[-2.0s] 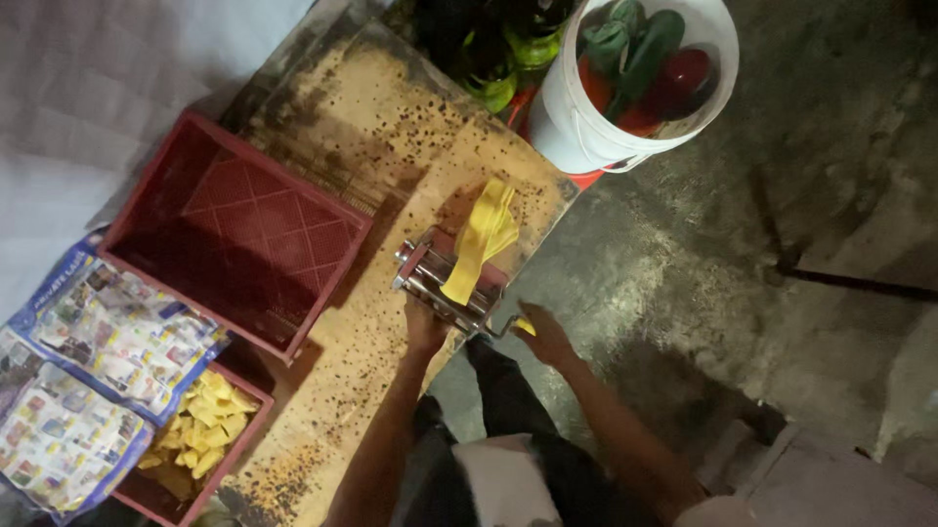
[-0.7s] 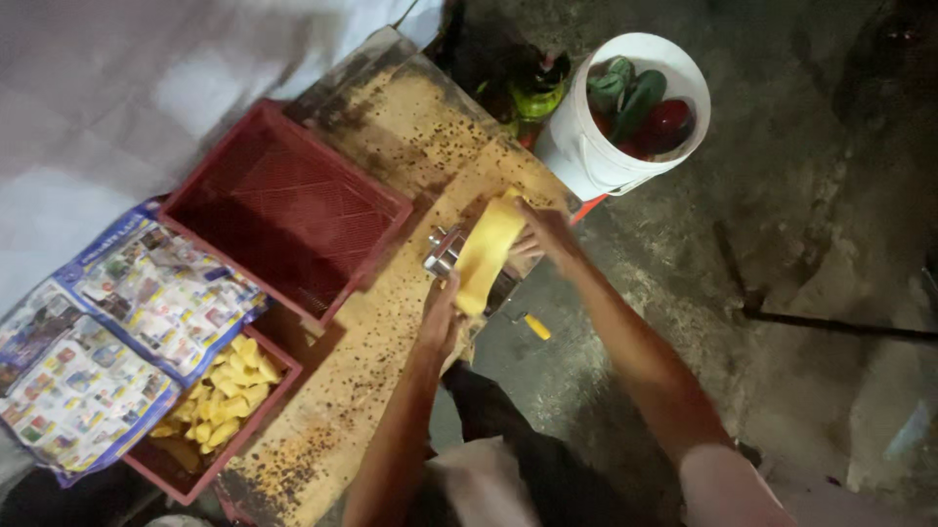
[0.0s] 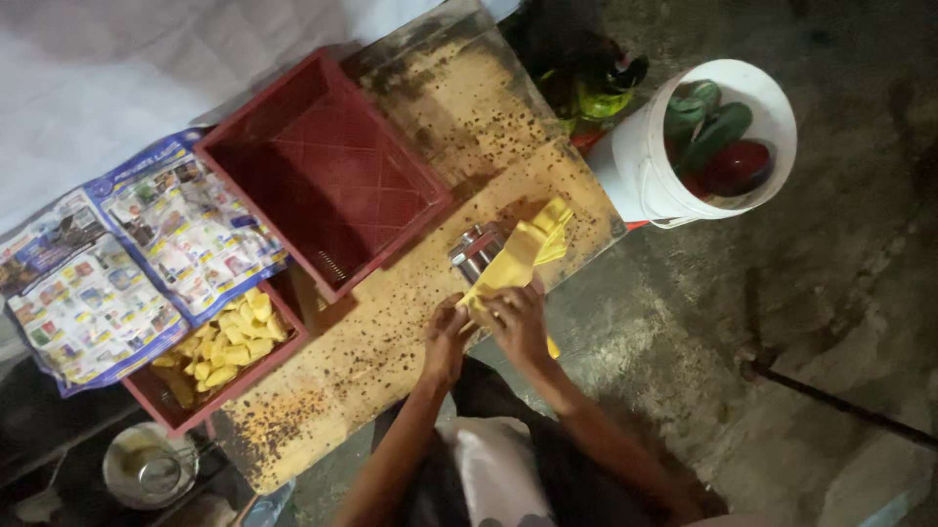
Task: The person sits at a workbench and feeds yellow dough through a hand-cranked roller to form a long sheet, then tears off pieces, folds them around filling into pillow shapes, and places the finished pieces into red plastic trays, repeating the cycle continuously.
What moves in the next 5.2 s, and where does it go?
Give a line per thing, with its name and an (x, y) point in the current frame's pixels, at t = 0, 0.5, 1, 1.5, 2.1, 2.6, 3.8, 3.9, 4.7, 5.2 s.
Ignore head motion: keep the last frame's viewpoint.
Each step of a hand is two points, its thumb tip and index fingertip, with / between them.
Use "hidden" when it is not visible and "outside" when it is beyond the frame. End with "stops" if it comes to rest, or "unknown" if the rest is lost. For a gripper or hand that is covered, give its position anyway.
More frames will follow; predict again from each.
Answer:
long yellow dough sheet: (516, 258) (501, 278) (470, 293) (456, 301) (463, 313) (481, 314) (494, 308) (497, 307) (469, 301) (491, 295)
yellow banana piece: hidden hidden hidden hidden (375, 414) (374, 444) (378, 438) (371, 408) (303, 128) (303, 128)
left hand: (459, 309)/(462, 298) (448, 341)/(459, 342) (415, 374)/(416, 368) (382, 379)/(378, 369) (354, 416)/(368, 406) (361, 447)/(375, 410) (381, 408)/(388, 412) (384, 400)/(386, 420) (416, 370)/(415, 351) (401, 370)/(408, 368)
right hand: (482, 312)/(487, 305) (438, 385)/(442, 376) (386, 359)/(386, 349) (224, 342)/(212, 329) (376, 424)/(386, 404) (381, 437)/(374, 433) (398, 403)/(392, 403) (408, 400)/(413, 407) (214, 364)/(201, 364) (301, 345)/(307, 327)

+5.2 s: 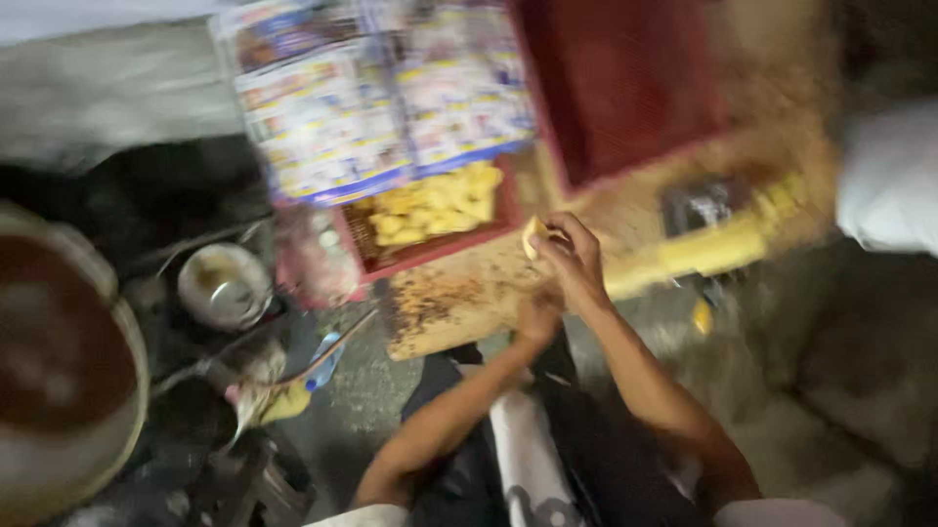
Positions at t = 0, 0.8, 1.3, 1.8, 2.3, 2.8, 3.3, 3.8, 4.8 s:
long yellow dough sheet: (703, 253) (685, 257) (691, 253) (697, 245) (856, 247) (694, 265) (665, 270) stops
yellow banana piece: (532, 237) (531, 310) (546, 296) (547, 288) (514, 182) (638, 68) stops
yellow banana piece: hidden hidden hidden hidden hidden hidden hidden (512, 232) (563, 333)
left hand: (563, 291)/(569, 291) (554, 306)/(565, 268) (590, 288)/(570, 297) (603, 274)/(576, 282) (544, 159)/(572, 151) (617, 292)/(626, 283) (564, 306)/(559, 287) (516, 303)/(517, 300) (518, 329)/(531, 326)
right hand: (525, 236)/(531, 219) (570, 306)/(559, 300) (590, 308)/(586, 292) (616, 266)/(599, 265) outside (534, 318)/(533, 313) (446, 232)/(446, 213) (472, 230)/(484, 205) (521, 341)/(530, 331)

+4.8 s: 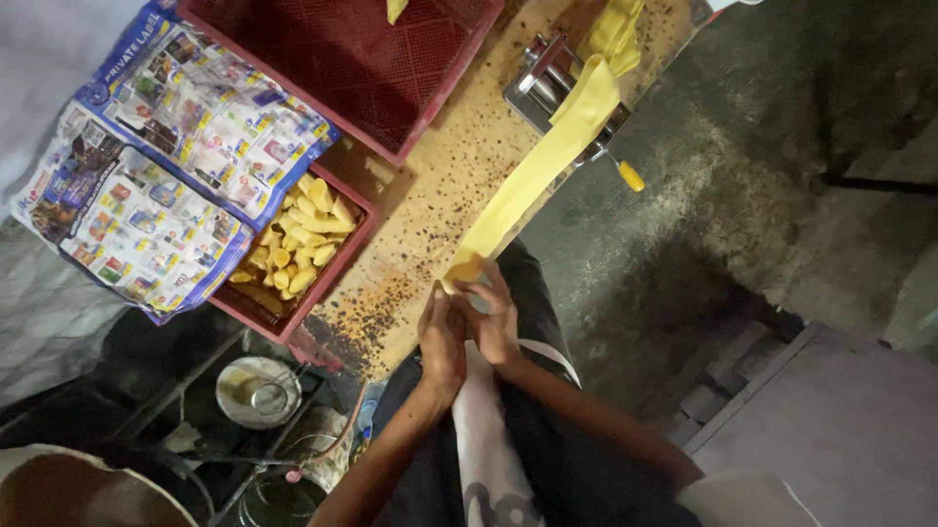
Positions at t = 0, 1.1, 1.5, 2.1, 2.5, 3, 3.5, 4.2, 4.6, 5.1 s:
long yellow dough sheet: (550, 158) (557, 157) (565, 154) (557, 117) (507, 165) (483, 187) (472, 184) (464, 187) (477, 181) (482, 187)
yellow banana piece: (459, 275) (480, 272) (455, 270) (419, 15) stops
left hand: (442, 291)/(458, 281) (473, 256)/(482, 255) (463, 242)/(464, 251) (537, 179)/(555, 161) (449, 301)/(437, 264) (405, 308)/(406, 307) (388, 299)/(405, 298) (395, 309)/(400, 305) (402, 315)/(406, 317) (401, 320)/(401, 332)
right hand: (457, 299)/(462, 285) (482, 251)/(465, 279) (488, 230)/(490, 238) (543, 196)/(521, 237) (300, 277)/(294, 254) (298, 271)/(279, 258) (362, 283)/(354, 268) (289, 260)/(278, 252) (285, 260)/(283, 255) (301, 249)/(282, 249)

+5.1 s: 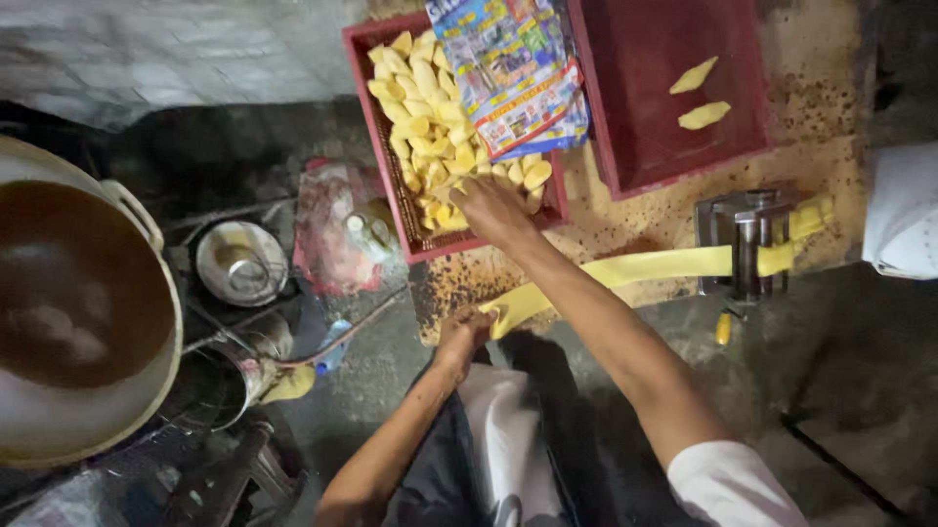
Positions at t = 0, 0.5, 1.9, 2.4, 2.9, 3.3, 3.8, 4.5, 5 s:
long yellow dough sheet: (645, 266) (659, 275) (610, 326) (611, 321) (657, 295) (675, 286) (656, 273) (664, 266) (656, 269)
yellow banana piece: hidden (518, 344) (499, 431) (495, 404) (477, 374) (710, 90) stops
left hand: (491, 315)/(485, 324) (503, 338)/(505, 338) (494, 411)/(481, 432) (500, 394)/(507, 400) (497, 364)/(491, 383) (608, 325)/(587, 288) (549, 314)/(551, 302) (528, 288)/(535, 296) (533, 296)/(538, 297)
right hand: (472, 206)/(456, 194) (518, 358)/(529, 345) (506, 417)/(496, 407) (504, 389)/(481, 396) (525, 378)/(513, 380) (545, 360)/(525, 371) (446, 219)/(440, 190) (538, 307)/(544, 297) (433, 232)/(424, 214)

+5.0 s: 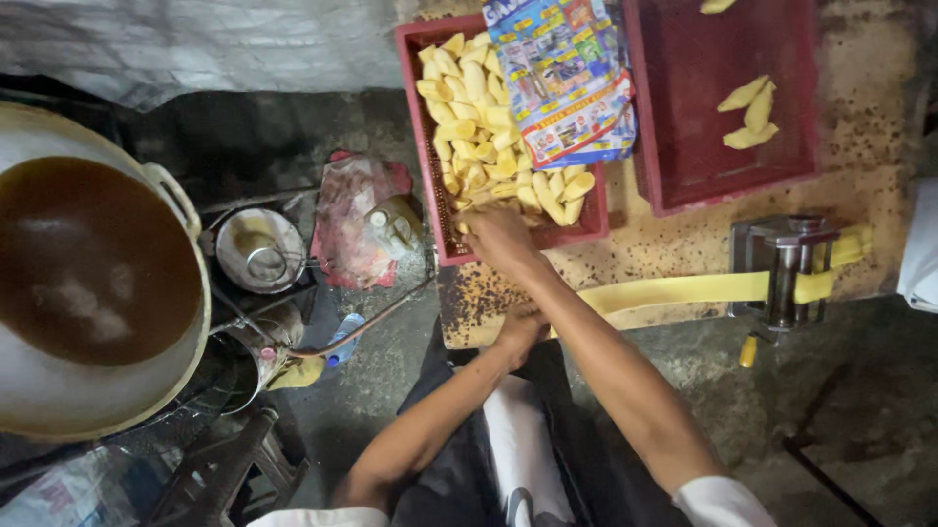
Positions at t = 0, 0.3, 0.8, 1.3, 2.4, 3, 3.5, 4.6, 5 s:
long yellow dough sheet: (689, 288) (682, 289) (706, 292) (683, 302) (696, 315) (695, 312) (693, 309) (736, 295) (732, 291)
yellow banana piece: (563, 317) (564, 322) (565, 330) (546, 338) (556, 357) (567, 346) (563, 325) (729, 164) (729, 164)
left hand: (559, 306)/(563, 308) (560, 309)/(566, 309) (554, 323)/(561, 313) (544, 332)/(544, 332) (576, 345)/(552, 368) (595, 330)/(587, 336) (595, 312)/(576, 322) (667, 308)/(660, 302) (654, 299)/(653, 298)
right hand: (465, 236)/(458, 217) (466, 233)/(461, 221) (584, 312)/(592, 299) (595, 351)/(601, 342) (574, 353)/(563, 348) (587, 347)/(567, 342) (600, 314)/(595, 314) (459, 225)/(459, 198) (479, 218)/(483, 199)

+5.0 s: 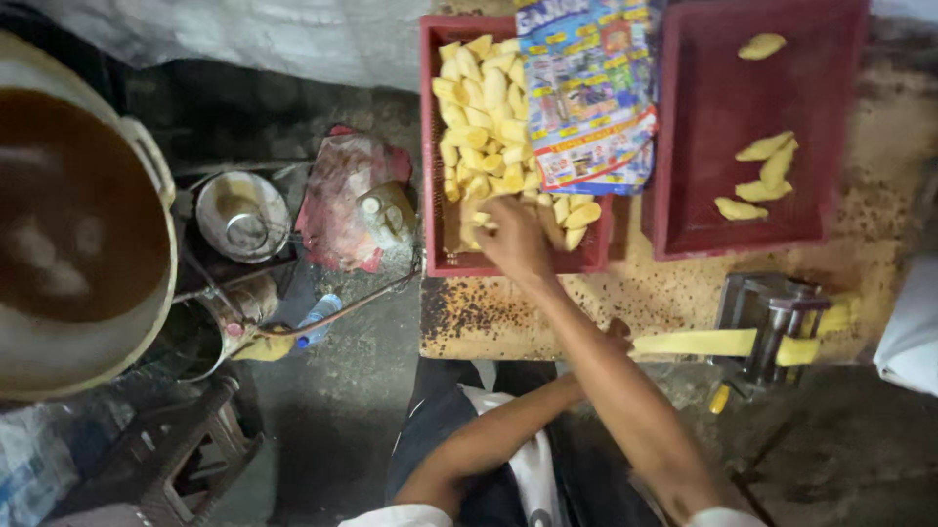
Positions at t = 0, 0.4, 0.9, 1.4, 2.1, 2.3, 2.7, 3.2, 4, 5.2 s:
long yellow dough sheet: (718, 343) (743, 347) (744, 356) (743, 361) (749, 368) (773, 373) (770, 373) (860, 361) stops
yellow banana piece: (482, 221) (672, 358) (650, 360) (651, 359) (655, 377) (691, 376) (691, 375) (735, 364) hidden (748, 221)
left hand: (639, 339)/(638, 337) (616, 336)/(623, 339) (615, 334)/(620, 334) (607, 334)/(610, 335) (625, 351)/(622, 338) (656, 362)/(626, 358) (670, 351)/(625, 356) (710, 340)/(702, 341) (691, 206)/(654, 215) (845, 335)/(825, 329)
right hand: (476, 230)/(483, 210) (632, 356)/(645, 354) (671, 369)/(664, 358) (639, 366)/(649, 360) (643, 369)/(620, 346) (648, 366)/(636, 355) (663, 350)/(643, 350) (709, 339)/(669, 331) (668, 385)/(646, 370) unknown

